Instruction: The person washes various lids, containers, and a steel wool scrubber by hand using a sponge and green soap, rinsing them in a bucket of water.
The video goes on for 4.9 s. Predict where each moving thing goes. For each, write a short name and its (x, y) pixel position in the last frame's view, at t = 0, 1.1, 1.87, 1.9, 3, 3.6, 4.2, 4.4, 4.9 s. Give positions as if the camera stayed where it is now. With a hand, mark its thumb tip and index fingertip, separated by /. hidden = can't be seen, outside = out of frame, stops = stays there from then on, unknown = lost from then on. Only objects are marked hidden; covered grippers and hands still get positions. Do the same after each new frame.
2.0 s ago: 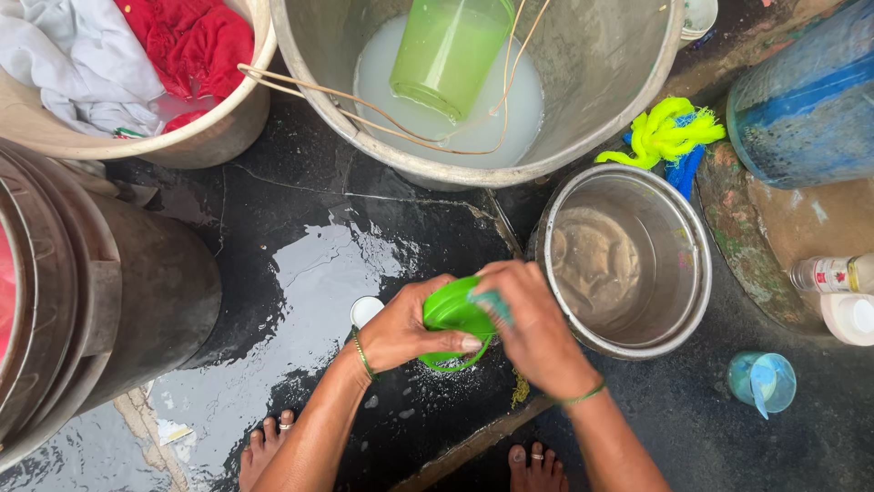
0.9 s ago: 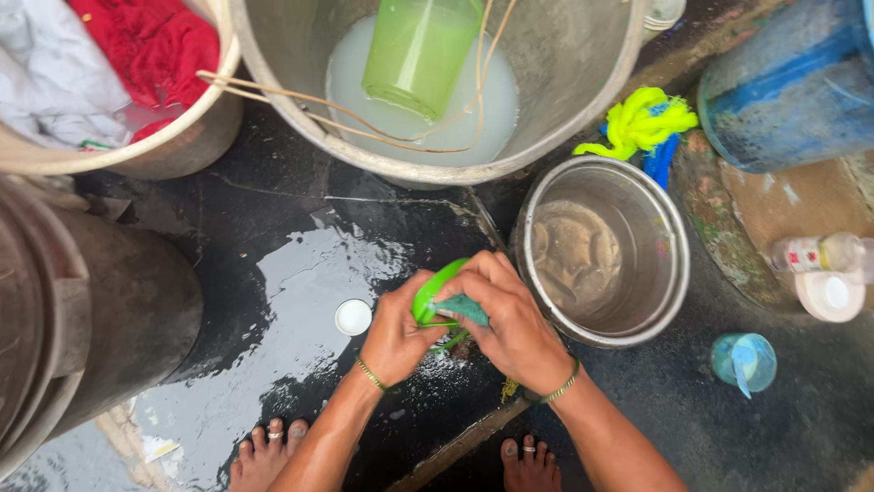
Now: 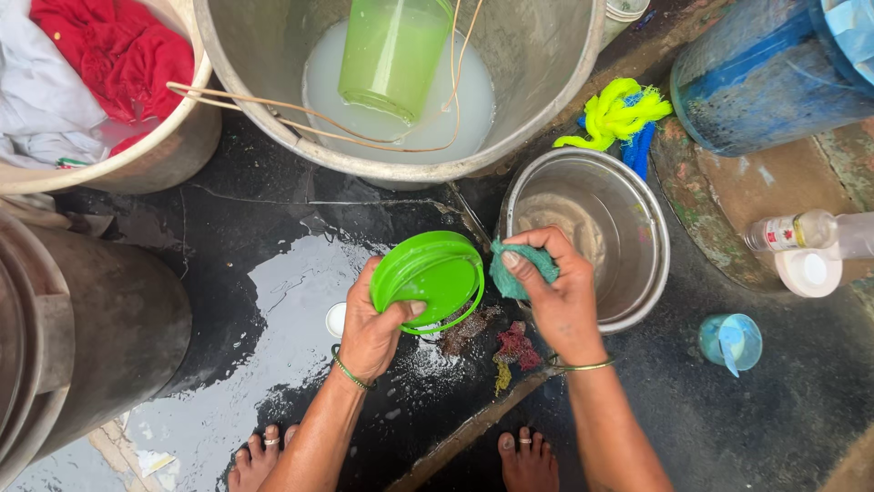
round green plastic lid: (427, 282) (534, 227) (440, 340) (429, 354) (490, 235) (461, 281) (488, 312) (463, 302) (439, 298)
green scouring pad: (520, 269) (610, 259) (533, 348) (528, 359) (625, 289) (515, 266) (521, 263) (514, 269) (494, 266)
left hand: (418, 308)/(407, 277) (364, 404)/(358, 375) (346, 428)/(333, 361) (346, 447)/(325, 364) (488, 289)/(511, 228) (483, 335)/(487, 324) (483, 357)/(536, 340) (473, 363)/(512, 323) (461, 350)/(476, 324)
right hand: (505, 256)/(507, 247) (589, 240)/(591, 227) (503, 349)/(526, 317) (499, 367)/(522, 331) (626, 286)/(651, 250) (504, 268)/(495, 246) (518, 280)/(498, 254) (497, 280)/(492, 252) (486, 270)/(478, 244)

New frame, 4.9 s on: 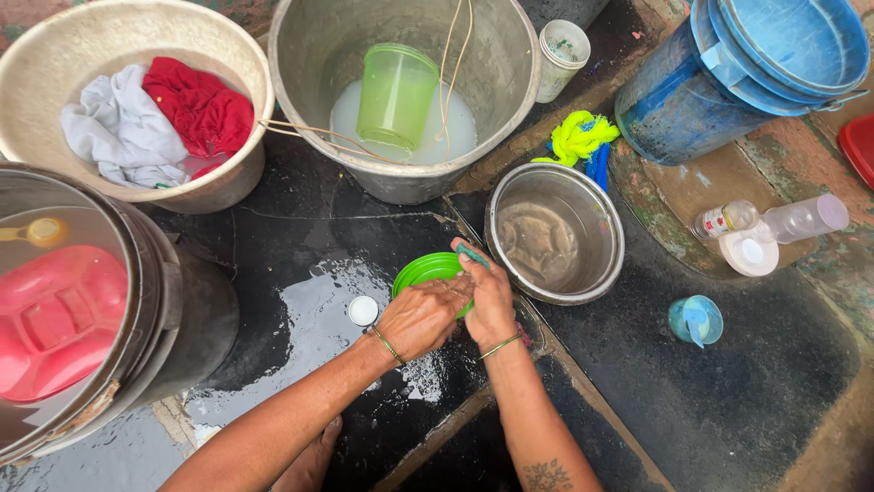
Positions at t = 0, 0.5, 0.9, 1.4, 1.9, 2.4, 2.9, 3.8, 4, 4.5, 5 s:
round green plastic lid: (430, 282) (435, 285) (421, 281) (423, 275) (452, 266) (446, 267) (430, 252) (424, 246) (406, 220) (408, 223) (400, 221)
green scouring pad: (472, 256) (475, 251) (465, 256) (467, 269) (475, 265) (484, 261) (444, 247) (436, 218) (422, 230) (391, 246) (393, 229)
left hand: (449, 319)/(460, 297) (452, 329)/(473, 286) (437, 317)/(445, 299) (439, 300)/(444, 289) (456, 251)/(453, 241) (454, 253)/(418, 226) (398, 217)/(441, 203) (399, 219)/(430, 169) (386, 209)/(405, 140) (382, 210)/(425, 147) (377, 208)/(411, 141)
right hand: (465, 258)/(459, 241) (469, 252)/(456, 243) (455, 253)/(447, 239) (459, 270)/(466, 249) (502, 243)/(470, 242) (480, 252)/(471, 254) (459, 261)/(463, 221) (390, 305)/(435, 217) (388, 327)/(437, 239) (406, 321)/(419, 239) (394, 308)/(415, 234)

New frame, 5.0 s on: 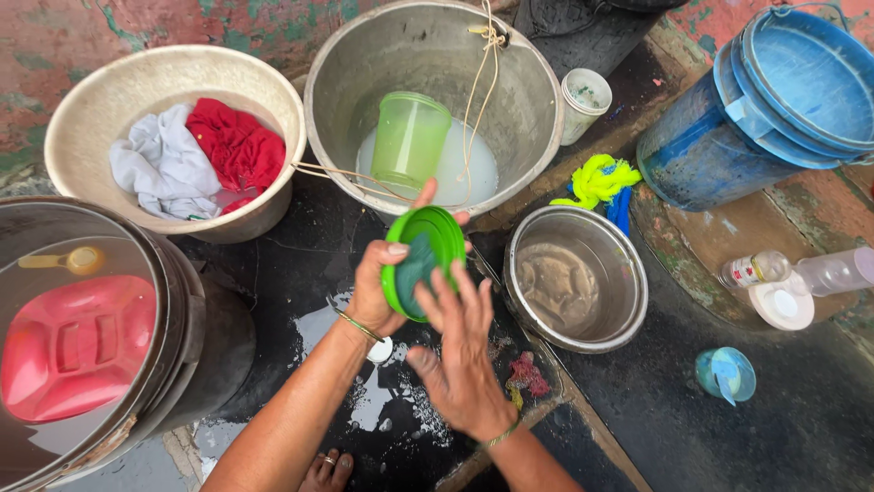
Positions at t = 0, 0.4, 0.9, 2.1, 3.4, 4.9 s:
round green plastic lid: (423, 262) (446, 282) (437, 272) (447, 295) (444, 270) (460, 273)
green scouring pad: (417, 271) (458, 253) (431, 304) (463, 270) (444, 274) (461, 295)
left hand: (402, 251)/(437, 186) (434, 267)/(459, 205) (421, 268)/(445, 195) (442, 274)/(456, 215) (432, 254)/(457, 193) (447, 259)/(467, 196)
right hand: (415, 350)/(437, 276) (427, 339)/(478, 249) (418, 328)/(437, 314) (473, 296)/(468, 259) (449, 346)/(433, 309) (456, 334)/(454, 312)

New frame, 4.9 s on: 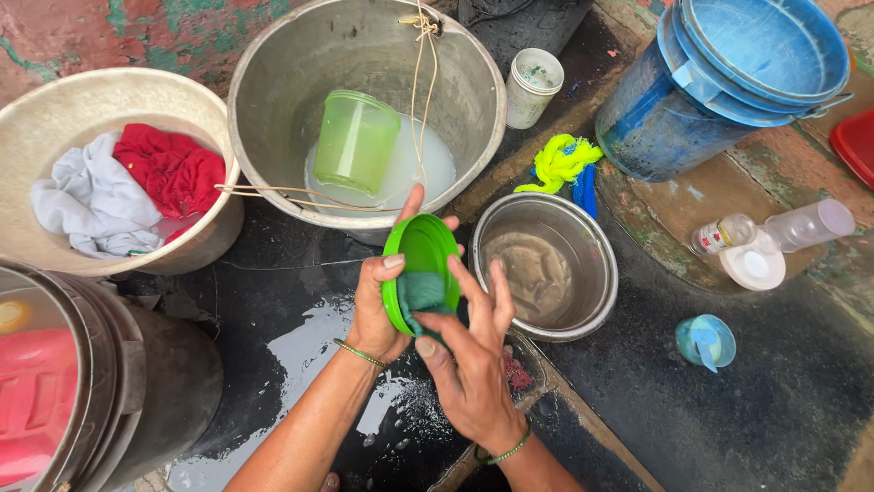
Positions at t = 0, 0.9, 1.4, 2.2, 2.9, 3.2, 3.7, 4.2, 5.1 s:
round green plastic lid: (419, 273) (441, 292) (455, 306) (480, 326) (471, 321) (478, 327) (462, 328) (428, 290) (414, 182)
green scouring pad: (422, 297) (434, 295) (511, 270) (585, 287) (503, 271) (516, 284) (488, 276) (449, 354) (594, 279)
left hand: (400, 261)/(420, 190) (421, 275)/(455, 214) (423, 272)/(466, 235) (397, 273)/(518, 226) (442, 286)/(485, 236) (445, 291)/(482, 249) (451, 295)/(470, 242) (437, 286)/(402, 192) (292, 124)/outside
right hand: (419, 339)/(418, 314) (422, 355)/(430, 310) (531, 276)/(520, 267) (635, 268)/(599, 257) (499, 296)/(501, 274) (521, 292)/(520, 273) (498, 311)/(478, 278) (451, 369)/(440, 339) (602, 294)/(586, 258)

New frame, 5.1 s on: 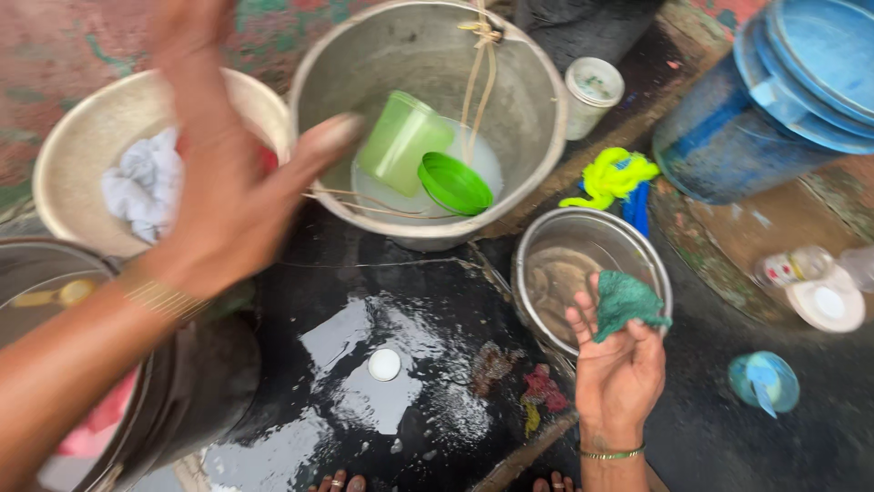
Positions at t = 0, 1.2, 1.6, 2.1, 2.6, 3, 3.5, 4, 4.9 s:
green scouring pad: (627, 303) (345, 358) (375, 356) (361, 371) (353, 465) (360, 467) (369, 447) (399, 437) (586, 466)
small round pink lid: hidden hidden (124, 371) (53, 399) hidden hidden hidden hidden (437, 385)
red squarish plastic lid: (98, 417) (98, 417) (153, 334) (162, 302) (162, 302) hidden hidden hidden hidden
left hand: (341, 134)/(215, 5) (107, 317)/(135, 334) outside/(372, 475) outside/(365, 481) (372, 481)/(365, 455) (388, 478)/(397, 456) (400, 477)/(413, 444) outside/(401, 452) (422, 429)/(461, 345)
right hand: (636, 319)/(620, 281) (418, 355)/(385, 307) (438, 350)/(406, 307) (430, 368)/(394, 325) (363, 472)/(351, 464) (533, 481)/(548, 461) outside/(543, 481) (497, 465)/(499, 458) outside/(561, 462)

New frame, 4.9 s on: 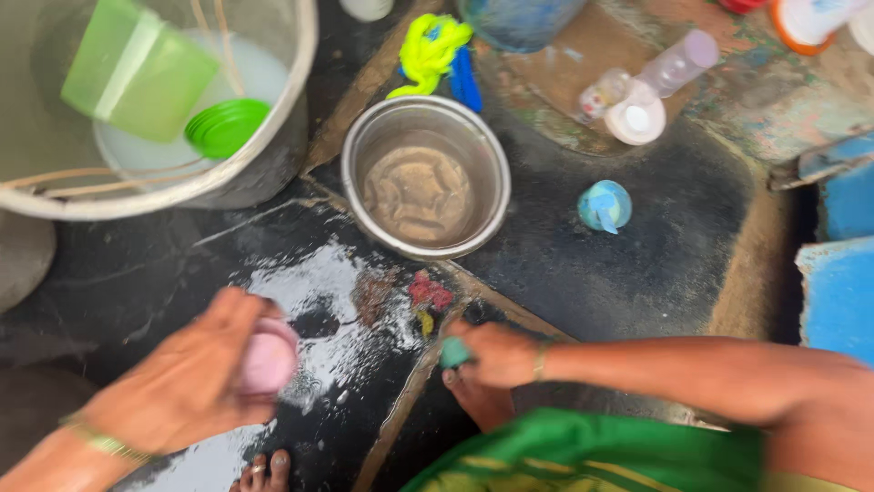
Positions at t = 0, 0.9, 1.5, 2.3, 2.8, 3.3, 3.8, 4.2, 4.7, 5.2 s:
green scouring pad: (455, 353) (558, 277) (590, 173) (512, 285) stops
small round pink lid: (266, 357) (473, 268) (411, 300) (282, 270) (289, 281) (325, 273) (478, 323) (459, 338) (459, 312) (462, 309)
steel wool scrubber: (373, 294) (373, 294) (373, 294) (373, 294) (417, 279) (459, 265) (496, 252) (527, 225) (582, 179) (561, 199)
left hand: (271, 407)/(275, 304) (445, 233)/(489, 240) (378, 272)/(419, 272) (211, 269)/(269, 228) (224, 277)/(281, 242) (266, 259)/(321, 233) (477, 316)/(468, 266) (469, 340)/(473, 320) (463, 282)/(476, 292) (460, 277)/(478, 283)
right hand: (461, 376)/(453, 351) (559, 293)/(564, 275) (594, 185)/(598, 173) (440, 318)/(422, 303) (357, 332)/(327, 319) (447, 324)/(425, 318) (497, 243)/(484, 257) (519, 228)/(512, 233) (580, 188)/(589, 182) (555, 216)/(548, 209)

